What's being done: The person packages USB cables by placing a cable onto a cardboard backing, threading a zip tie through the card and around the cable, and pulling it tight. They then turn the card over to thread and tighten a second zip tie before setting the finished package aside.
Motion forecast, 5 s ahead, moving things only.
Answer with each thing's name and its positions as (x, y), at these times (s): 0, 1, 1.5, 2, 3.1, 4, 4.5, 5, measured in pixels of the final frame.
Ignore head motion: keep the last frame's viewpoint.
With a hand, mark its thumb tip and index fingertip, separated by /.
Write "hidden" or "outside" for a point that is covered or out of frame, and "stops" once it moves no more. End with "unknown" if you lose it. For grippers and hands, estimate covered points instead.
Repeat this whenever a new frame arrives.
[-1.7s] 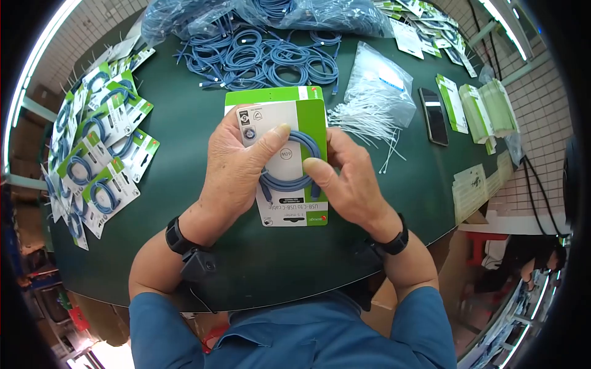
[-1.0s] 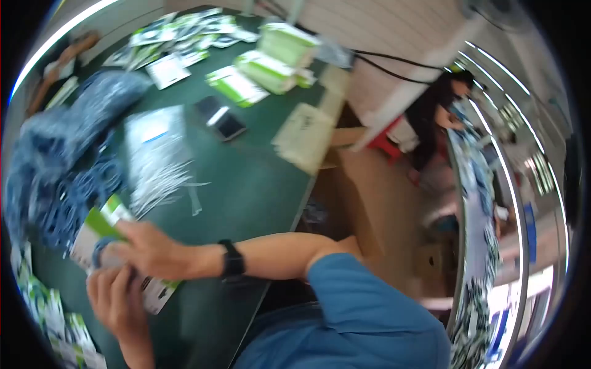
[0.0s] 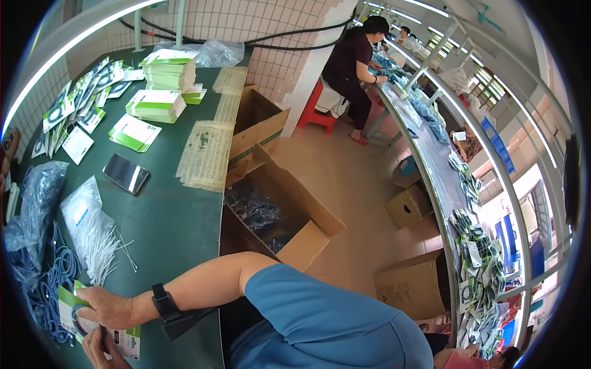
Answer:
green and white card with tied blue cable: (97, 321) (83, 332) hidden hidden hidden hidden hidden hidden
coiled blue USB cable: hidden hidden hidden hidden (67, 317) (89, 342) (92, 336) (75, 315)
left hand: (106, 333)/(97, 327) (110, 338)/(108, 325) outside/(96, 365) unknown
right hand: (81, 312)/(84, 303) (79, 303)/(79, 304) (80, 303)/(80, 304) (88, 313)/(89, 314) (95, 324)/(98, 325) (92, 336)/(98, 343) (86, 320)/(92, 330) (74, 294)/(76, 310)

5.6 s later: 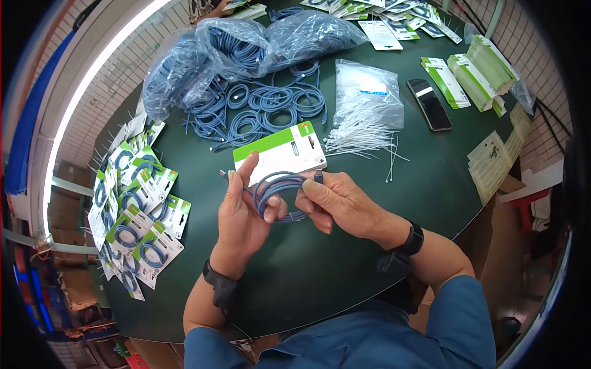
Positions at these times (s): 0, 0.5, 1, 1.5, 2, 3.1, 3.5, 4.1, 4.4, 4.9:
coiled blue USB cable: (282, 196) (282, 211) (284, 206) (290, 199) (290, 202) (295, 216) (297, 222) (293, 209) (303, 177) (303, 179)
left hand: (227, 173)/(261, 154) (271, 189)/(280, 182) (289, 197)/(295, 187) (293, 192)/(294, 173) (284, 188)/(289, 172) (297, 210)/(308, 200) (299, 217)/(312, 205) (289, 208)/(278, 168) (312, 226)/(289, 166) (323, 206)/(324, 172)
right hand: (307, 179)/(287, 197) (295, 203)/(291, 226) (294, 196)/(299, 214) (300, 187)/(302, 202) (298, 190)/(292, 200) (298, 207)/(307, 223) (299, 220)/(305, 231) (301, 206)/(307, 221) (315, 173)/(315, 195) (314, 172)/(310, 169)

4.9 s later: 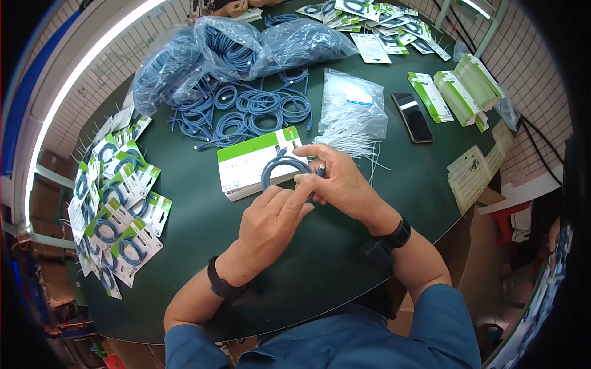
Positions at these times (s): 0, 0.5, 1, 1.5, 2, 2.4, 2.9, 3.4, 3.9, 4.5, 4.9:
coiled blue USB cable: (287, 181) (286, 183) (276, 178) (271, 183) (275, 192) (284, 198) (306, 154) (312, 148) (312, 137) (273, 173) (265, 193)
green and white backing card: (261, 161) (261, 161) (261, 161) (261, 161) (261, 161) (261, 161) (261, 161) (266, 157) (263, 171) (266, 206) (256, 225)
left hand: (305, 209)/(308, 174) (296, 213)/(303, 200) (292, 209)/(300, 197) (281, 216)/(291, 206) (279, 227)/(287, 218) (286, 236)/(296, 228) (270, 200)/(271, 181) (260, 194)/(258, 139) (250, 184)/(254, 165) (264, 217)/(262, 208) (258, 240)/(270, 234)
right hand: (298, 175)/(294, 172) (297, 175)/(291, 153) (300, 177)/(295, 155) (298, 202)/(284, 192) (297, 215)/(285, 205) (309, 228)/(300, 212) (319, 195)/(317, 179) (322, 174)/(319, 167) (317, 174)/(319, 159) (281, 202)/(277, 192) (278, 218)/(270, 212)

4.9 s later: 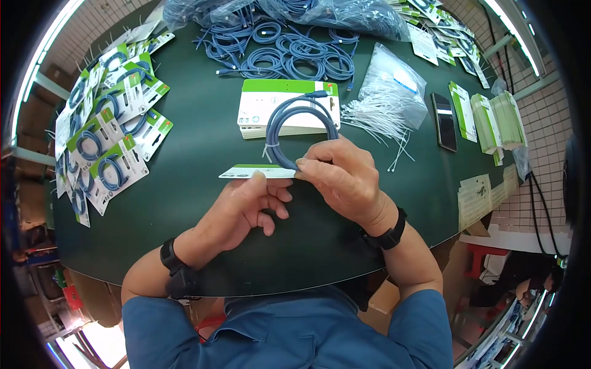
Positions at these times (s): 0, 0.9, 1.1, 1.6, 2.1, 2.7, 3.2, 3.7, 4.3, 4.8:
coiled blue USB cable: (302, 136) (312, 128) (304, 131) (295, 138) (294, 140) (292, 144) (294, 139) (268, 119) (268, 122) (313, 225)
green and white backing card: (272, 172) (302, 141) (301, 143) (296, 146) (296, 153) (294, 154) (294, 146) (280, 129) (282, 130) (310, 200)
left hand: (275, 189)/(286, 186) (302, 171)/(315, 156) (302, 156)/(309, 148) (291, 139)/(290, 132) (288, 137)/(292, 134) (287, 139)/(289, 135) (287, 140)/(286, 130) (264, 118)/(261, 108) (266, 121)/(261, 110) (291, 201)/(300, 184)
right hand: (304, 170)/(304, 159) (317, 167)/(320, 153) (308, 171)/(311, 157) (296, 184)/(296, 162) (297, 180)/(295, 162) (293, 184)/(293, 167) (297, 173)/(295, 157) (372, 123)/(375, 119) (371, 124)/(375, 120) (371, 121)/(376, 113)

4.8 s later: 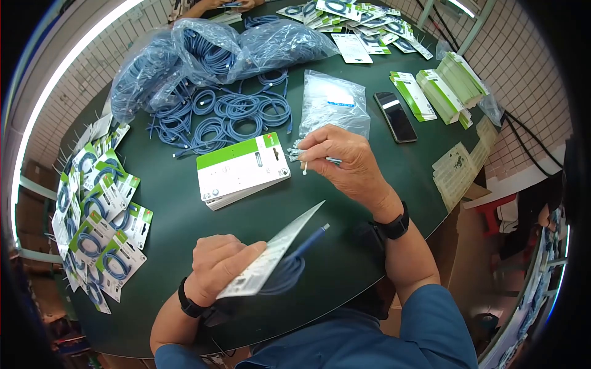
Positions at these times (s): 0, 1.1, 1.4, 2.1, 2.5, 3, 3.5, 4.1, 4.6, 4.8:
coiled blue USB cable: (282, 272) hidden hidden hidden (216, 170) (249, 163) (242, 164) (246, 168) stops
green and white backing card: (274, 251) (290, 283) (289, 283) (290, 272) (225, 165) (254, 156) (245, 156) (251, 155) stops
white zip tie: (306, 161) (301, 249) (286, 257) (279, 233) (232, 215) (264, 203) (255, 223) (259, 224) (257, 229) (256, 233)
left hand: (258, 258)/(258, 243) (270, 282)/(282, 270) (271, 282)/(282, 269) (274, 268)/(280, 254) (216, 172)/(212, 166) (242, 162)/(237, 154) (237, 165)/(234, 156) (242, 168)/(235, 156) stops
right hand: (305, 163)/(305, 155) (283, 260)/(282, 250) (282, 263)/(276, 255) (282, 232)/(273, 214) (280, 203)/(278, 198) (271, 199)/(262, 194) (262, 231)/(254, 231) (266, 216)/(256, 216) (259, 231)/(254, 227) (258, 238)/(254, 237)

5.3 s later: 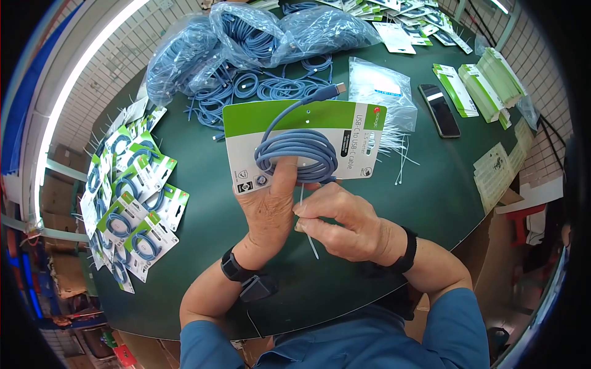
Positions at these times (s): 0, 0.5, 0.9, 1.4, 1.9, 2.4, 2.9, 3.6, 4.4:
coiled blue USB cable: (296, 156) (312, 154) (318, 159) (314, 161) (319, 166) (317, 164) (318, 162) (319, 166) (327, 173)
green and white backing card: (305, 144) (318, 150) (323, 154) (317, 152) (314, 152) (313, 150) (315, 151) (326, 157) (337, 164)
white zip tie: (305, 224) (339, 160) (332, 159) (329, 187) (323, 196) (322, 196) (323, 198) (323, 201) (330, 207)
left hand: (296, 156)/(287, 144) (309, 159)/(303, 144) (315, 163)/(312, 151) (310, 161)/(300, 148) (315, 168)/(308, 156) (313, 166)/(308, 155) (316, 169)/(311, 156) (318, 169)/(318, 161) (325, 174)/(319, 160)
right hand: (304, 228)/(302, 229) (332, 169)/(346, 161) (329, 165)/(325, 158) (330, 204)/(314, 199) (337, 212)/(322, 206) (337, 211)/(322, 205) (335, 191)/(323, 188) (340, 194)/(328, 188) (364, 151)/(323, 152)

